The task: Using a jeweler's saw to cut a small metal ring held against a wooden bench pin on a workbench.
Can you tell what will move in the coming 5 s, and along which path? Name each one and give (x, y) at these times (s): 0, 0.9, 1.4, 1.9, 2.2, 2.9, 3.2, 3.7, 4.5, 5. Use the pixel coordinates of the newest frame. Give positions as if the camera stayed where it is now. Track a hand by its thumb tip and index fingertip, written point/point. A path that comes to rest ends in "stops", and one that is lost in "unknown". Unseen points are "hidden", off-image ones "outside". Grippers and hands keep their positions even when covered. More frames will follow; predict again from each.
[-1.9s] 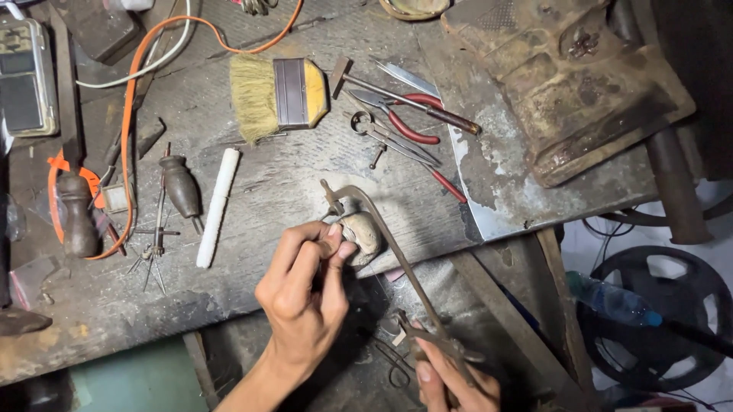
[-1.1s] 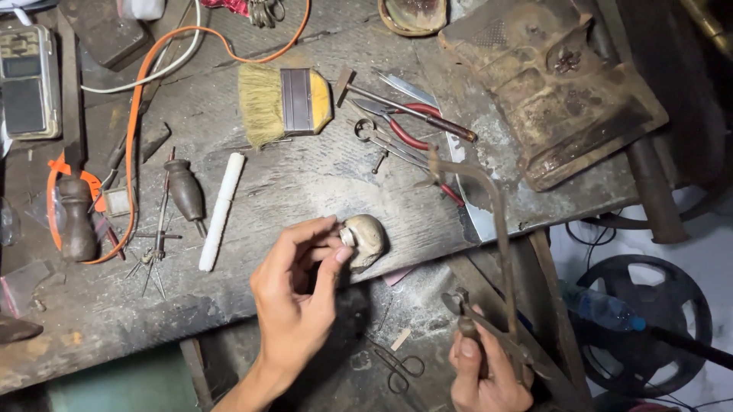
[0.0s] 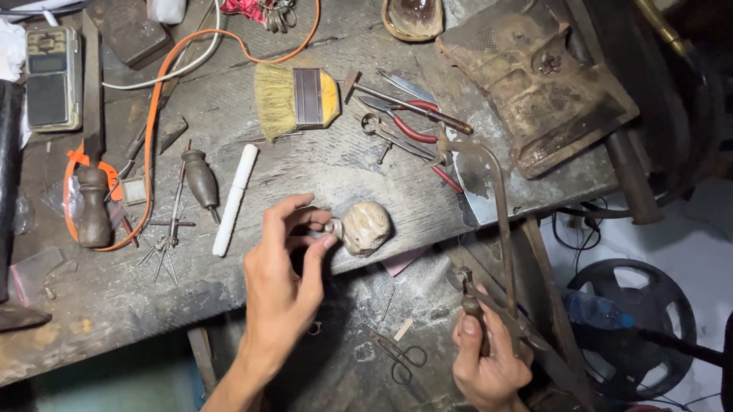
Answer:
jeweler's saw: (506, 257) (507, 255) (501, 262) (461, 268) (451, 273) (462, 264) (472, 255) (489, 254) (412, 225) (409, 225)
small silver ring: (333, 228) (327, 225) (327, 225) (327, 225) (327, 225) (327, 225) (327, 225) (368, 224) (369, 217) (366, 215)
white wax candle: (235, 200) (235, 200) (243, 188) (406, 285) (405, 287) (247, 202) (224, 188) stops
left hand: (324, 237)/(309, 203) (260, 203)/(233, 178) (233, 204)/(230, 183) (403, 293)/(413, 284) (403, 291)/(419, 275) (254, 206)/(241, 195) (333, 240)/(326, 206) (368, 230)/(363, 219) (364, 226)/(362, 218) (360, 221)/(361, 217)
right hand: (467, 317)/(477, 299) (467, 315)/(477, 300) (466, 321)/(474, 306) (459, 332)/(464, 321) (451, 331)/(461, 314) (451, 330)/(455, 320) (450, 330)/(457, 316) (445, 348)/(487, 289) (421, 296)/(418, 277) (420, 295)/(418, 280)

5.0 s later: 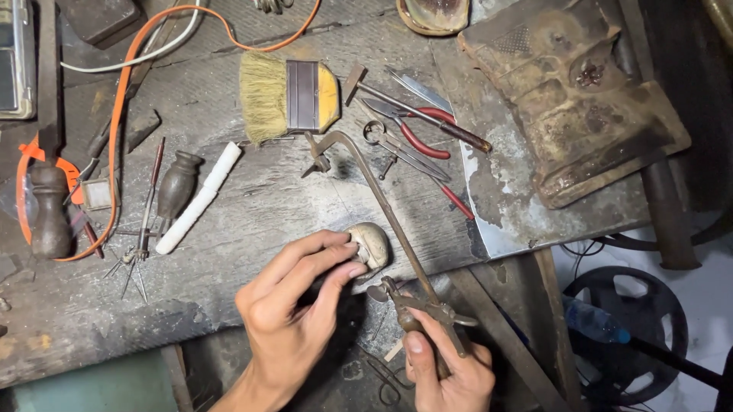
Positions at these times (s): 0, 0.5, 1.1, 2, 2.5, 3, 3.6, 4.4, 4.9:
jeweler's saw: (409, 252) (402, 252) (406, 256) (420, 282) (421, 284) (416, 274) (420, 270) (421, 284) (412, 275)
right hand: (415, 335)/(413, 313) (411, 335)/(410, 311) (412, 340)/(409, 311) (438, 365)/(430, 350) (434, 370)/(428, 354) (430, 358)/(420, 341) (437, 358)/(431, 336) (441, 368)/(429, 352) (430, 355)/(421, 338)

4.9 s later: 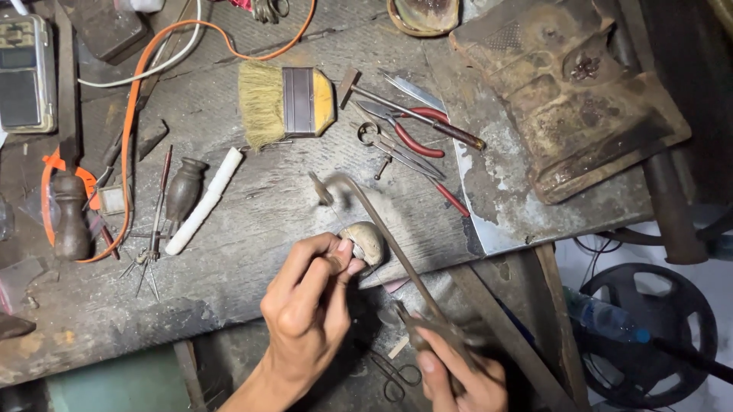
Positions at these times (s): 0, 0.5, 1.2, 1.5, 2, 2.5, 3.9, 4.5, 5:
jeweler's saw: (410, 272) (420, 287) (423, 289) (424, 289) (431, 274) (412, 269) (417, 277) (413, 268) (422, 279)
right hand: (427, 351)/(420, 334) (442, 371)/(428, 348) (437, 367)/(424, 349) (438, 369)/(425, 354) (445, 358)/(434, 339) (430, 350)/(426, 331) (440, 358)/(427, 338) (432, 350)/(425, 327) (443, 357)/(431, 340)

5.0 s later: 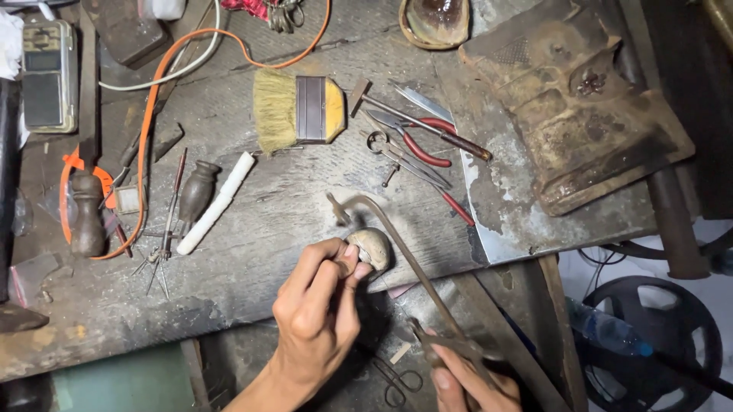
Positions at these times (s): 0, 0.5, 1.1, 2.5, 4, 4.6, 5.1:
jeweler's saw: (426, 286) (442, 282) (423, 281) (489, 299) (425, 258) stops
small silver ring: (361, 254) (364, 252) (362, 255) (360, 250) (291, 237) stops
left hand: (356, 263)/(351, 270) (361, 261)/(356, 253) (357, 265)/(356, 259) (360, 261)/(349, 274) (305, 353)/(305, 333) outside outside/(408, 408)
right hand: (445, 364)/(433, 347) (458, 371)/(445, 347) (443, 363)/(433, 339) (486, 337)/(495, 312) (500, 381)/(512, 382) outside/(407, 388) (417, 405)/(392, 363)

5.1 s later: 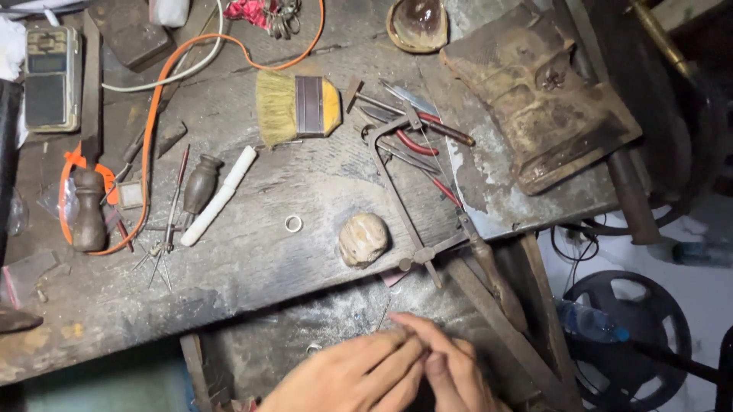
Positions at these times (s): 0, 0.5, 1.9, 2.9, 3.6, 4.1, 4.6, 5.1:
jeweler's saw: (419, 235) (419, 235) (419, 240) (449, 275) (472, 252) (415, 249) (410, 242) (410, 239)
small silver ring: (293, 223) (293, 223) (293, 223) (293, 223) (361, 230) stops
white wax candle: (221, 197) (221, 197) (213, 196) (242, 236) (201, 214) stops
left hand: (406, 381)/(412, 375) (429, 403)/(446, 362) (203, 218)/(202, 202) (245, 263)/(234, 234) (357, 237)/(359, 223) (355, 234)/(354, 222) (355, 235)/(354, 226) (357, 234)/(348, 237)
right hand: (424, 356)/(395, 332) (495, 358)/(402, 324) (473, 270)/(486, 251) (434, 365)/(436, 328) (443, 343)/(454, 293) (417, 325)/(431, 293) (419, 313)/(417, 297) (416, 309)/(414, 292)

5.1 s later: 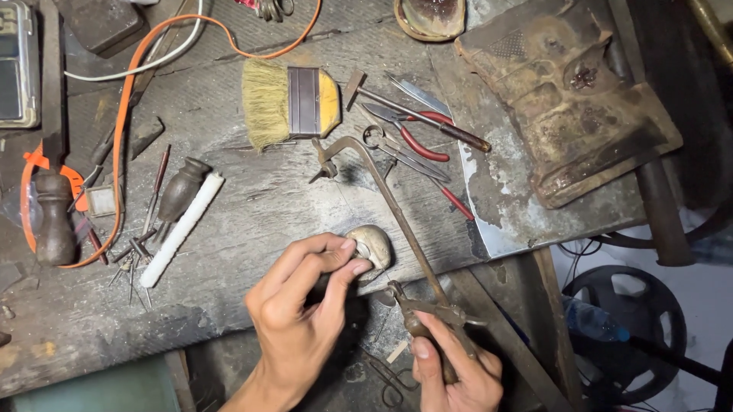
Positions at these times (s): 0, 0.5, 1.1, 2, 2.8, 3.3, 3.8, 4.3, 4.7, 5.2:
jeweler's saw: (417, 254) (416, 253) (415, 252) (413, 251) (427, 278) (430, 280) (433, 287) (466, 265) (471, 263) (416, 274)
left hand: (360, 259)/(350, 261) (355, 260)/(355, 247) (351, 256)/(352, 256) (350, 257)/(354, 252) (352, 254)/(352, 256) (356, 255)/(351, 262) (357, 254)/(352, 262) (356, 258)/(355, 254) (349, 257)/(338, 242) (351, 257)/(355, 248)
right hand: (422, 335)/(421, 314) (422, 337)/(422, 315) (419, 334)/(418, 311) (416, 334)/(417, 314) (436, 361)/(433, 340) (443, 369)/(435, 343) (442, 369)/(435, 347) (463, 369)/(453, 343) (463, 362)/(457, 332) (427, 355)/(424, 337)

